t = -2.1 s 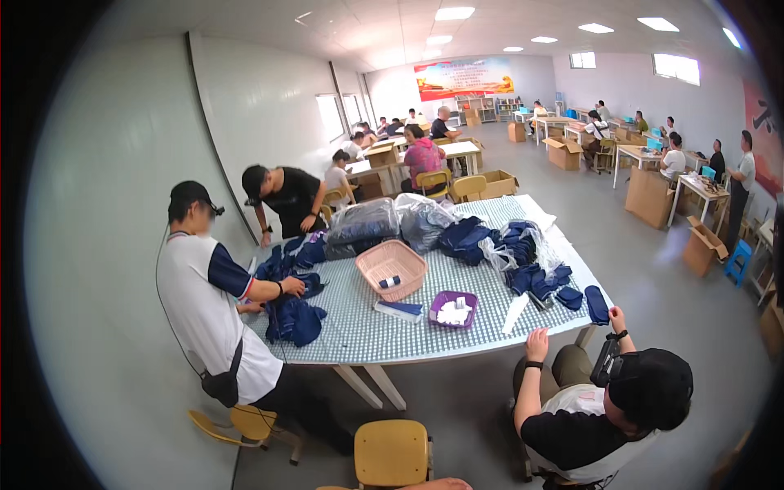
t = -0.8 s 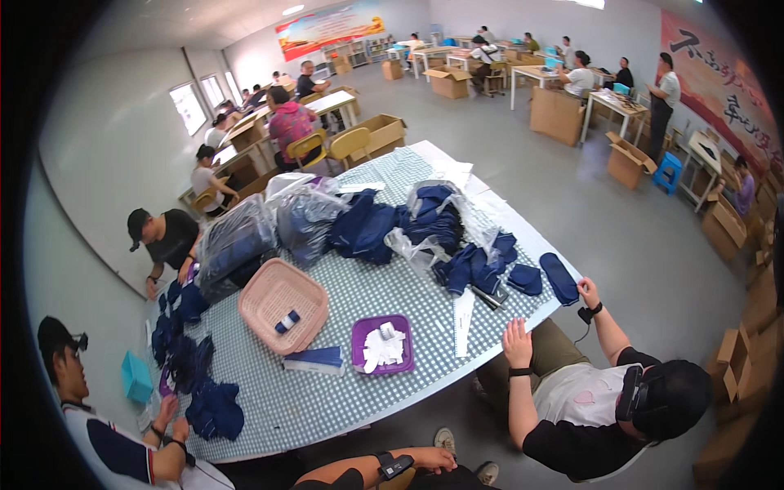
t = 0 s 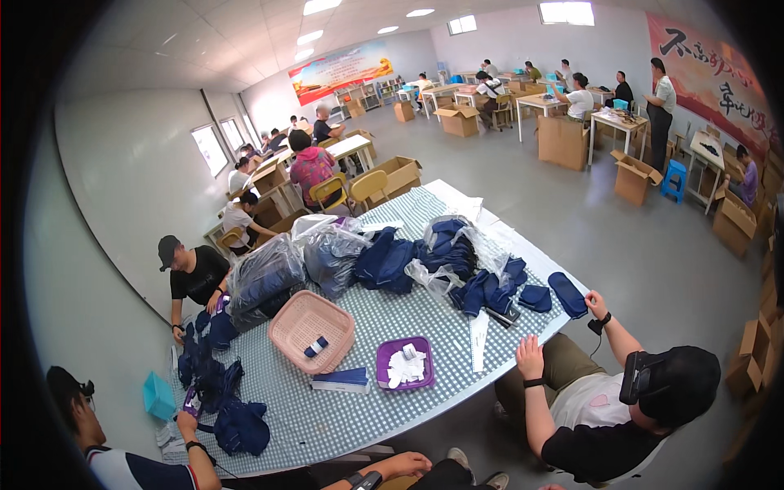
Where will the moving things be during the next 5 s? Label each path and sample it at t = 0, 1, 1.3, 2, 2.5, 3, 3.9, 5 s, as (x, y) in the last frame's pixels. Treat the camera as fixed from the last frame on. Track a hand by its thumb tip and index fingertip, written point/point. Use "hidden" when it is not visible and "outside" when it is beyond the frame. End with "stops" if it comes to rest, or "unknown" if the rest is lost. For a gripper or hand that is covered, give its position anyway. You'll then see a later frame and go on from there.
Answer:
stack of navy eye masks: (448, 256) (448, 256) (448, 256) (447, 262) (444, 265) (442, 268) (452, 238) (380, 304)
left hand: (430, 464)/(432, 466) (355, 462)/(361, 465) (354, 475)/(361, 480) (349, 471)/(358, 474) (343, 462)/(351, 467) (338, 464)/(346, 469) (332, 451)/(347, 456) (342, 429)/(354, 429)
right hand: (541, 489)/outside (472, 336)/(472, 340) (472, 297)/(474, 295) (464, 284)/(469, 269) (458, 289)/(464, 265) (457, 283)/(457, 260) (477, 255)/(485, 235) (413, 303)/(413, 279)

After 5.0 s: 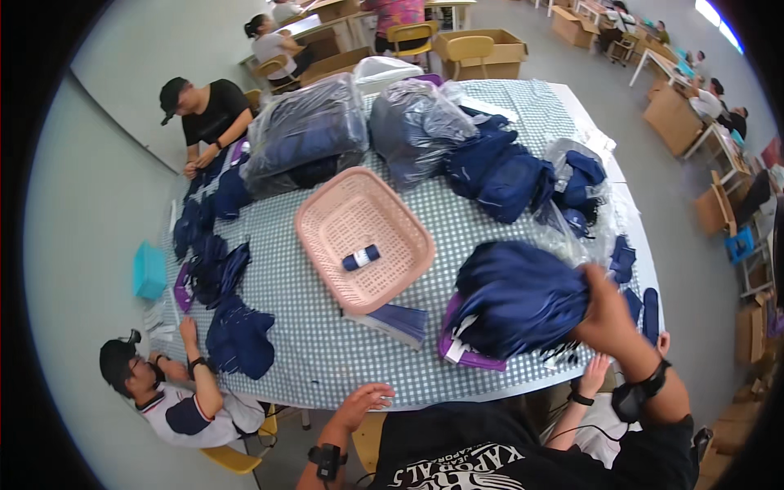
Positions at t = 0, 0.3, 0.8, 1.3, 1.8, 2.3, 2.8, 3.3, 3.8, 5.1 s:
stack of navy eye masks: (521, 298) (424, 382) (353, 363) (315, 300) (313, 288) stops
left hand: (374, 391)/(386, 388) (359, 422)/(371, 414) (331, 413)/(345, 412) (289, 386)/(301, 389) (308, 374)/(318, 375) (334, 380)/(345, 377) (348, 392)/(362, 383) (324, 410)/(341, 399) (329, 401)/(341, 394) (322, 374)/(328, 373)
right hand: (564, 314)/(579, 277) (464, 378)/(468, 353) (386, 373)/(394, 343) (314, 340)/(336, 312) (357, 367)/(367, 365) (388, 408)/(392, 405) (398, 414)/(400, 406) (396, 423)/(403, 417) (398, 426)/(395, 425) (398, 446)/(399, 443)

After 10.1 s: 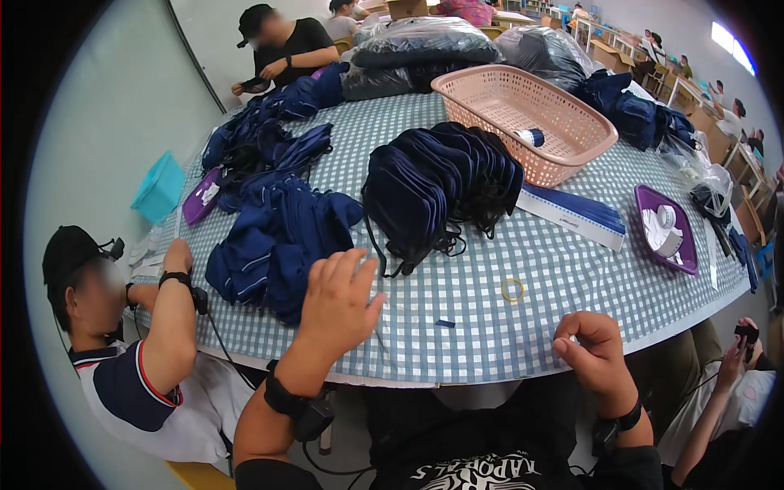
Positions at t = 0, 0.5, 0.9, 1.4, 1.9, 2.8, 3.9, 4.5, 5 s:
navy sock with grip dots: hidden hidden hidden hidden hidden (334, 219) (334, 219) (356, 233) (354, 226)
left hand: (381, 299)/(374, 262) (342, 293)/(337, 268) (324, 286)/(322, 265) (338, 265)/(337, 243) (331, 266)/(328, 257) (341, 283)/(336, 267) (285, 266)/(289, 250) (336, 262)/(332, 230) (327, 252)/(329, 235)
right hand: (554, 346)/(563, 350) (520, 346)/(532, 350) (506, 334)/(519, 337) (508, 334)/(520, 340) (554, 345)/(562, 353) (516, 357)/(524, 358) (394, 346)/(417, 346) (391, 357)/(416, 355) (393, 338)/(415, 337)

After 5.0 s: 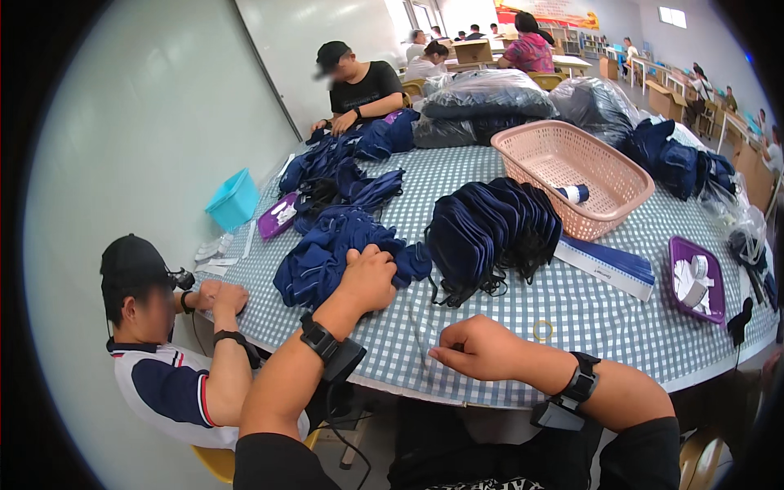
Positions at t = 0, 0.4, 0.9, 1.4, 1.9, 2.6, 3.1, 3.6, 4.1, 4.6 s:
navy sock with grip dots: (410, 263) (401, 263) (400, 260) (393, 257) (396, 257) (395, 277) (508, 333) (574, 383) (578, 389) (580, 394)
left hand: (384, 284)/(388, 269) (384, 251)/(383, 235) (385, 246)/(383, 241) (390, 254)/(389, 250) (388, 253)/(387, 249) (374, 269)/(393, 239) (498, 334)/(496, 296) (540, 385)/(553, 322) (536, 320)/(535, 317) (530, 365)/(533, 326)
right hand: (430, 358)/(448, 361) (419, 301)/(417, 286) (429, 272)/(426, 267) (402, 256)/(403, 251) (417, 268)/(412, 261) (416, 268)/(419, 251) (530, 346)/(515, 294) (592, 381)/(594, 357) (569, 396)/(593, 372) (567, 385)/(587, 366)

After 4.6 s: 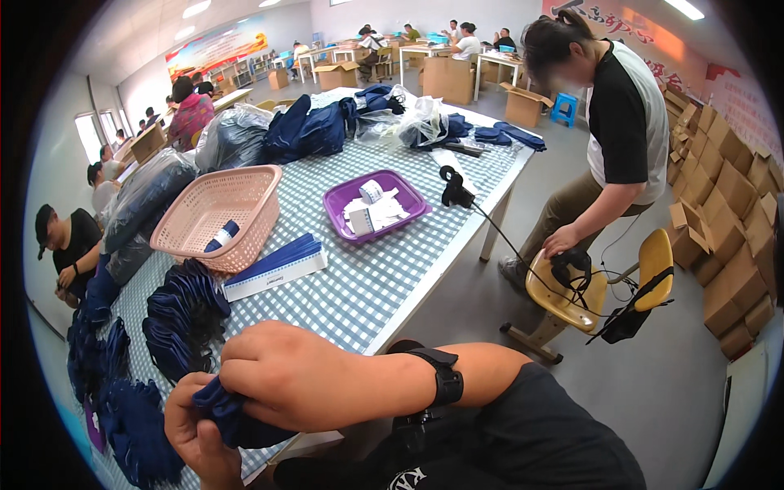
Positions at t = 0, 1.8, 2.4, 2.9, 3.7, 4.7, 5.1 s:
navy sock with grip dots: (239, 414) (236, 402) (233, 410) (239, 407) (234, 408) (254, 398) (290, 392)
left hand: (207, 417)/(199, 386) (235, 420)/(207, 397) (233, 420)/(212, 402) (231, 414)/(218, 395) (228, 424)/(204, 414) (194, 406)/(177, 379) (251, 419)/(244, 408)
right hand: (252, 407)/(239, 386) (260, 403)/(236, 390) (260, 394)/(236, 381) (265, 397)/(241, 388) (252, 406)/(221, 361) (305, 365)/(296, 350) (317, 346)/(315, 327)

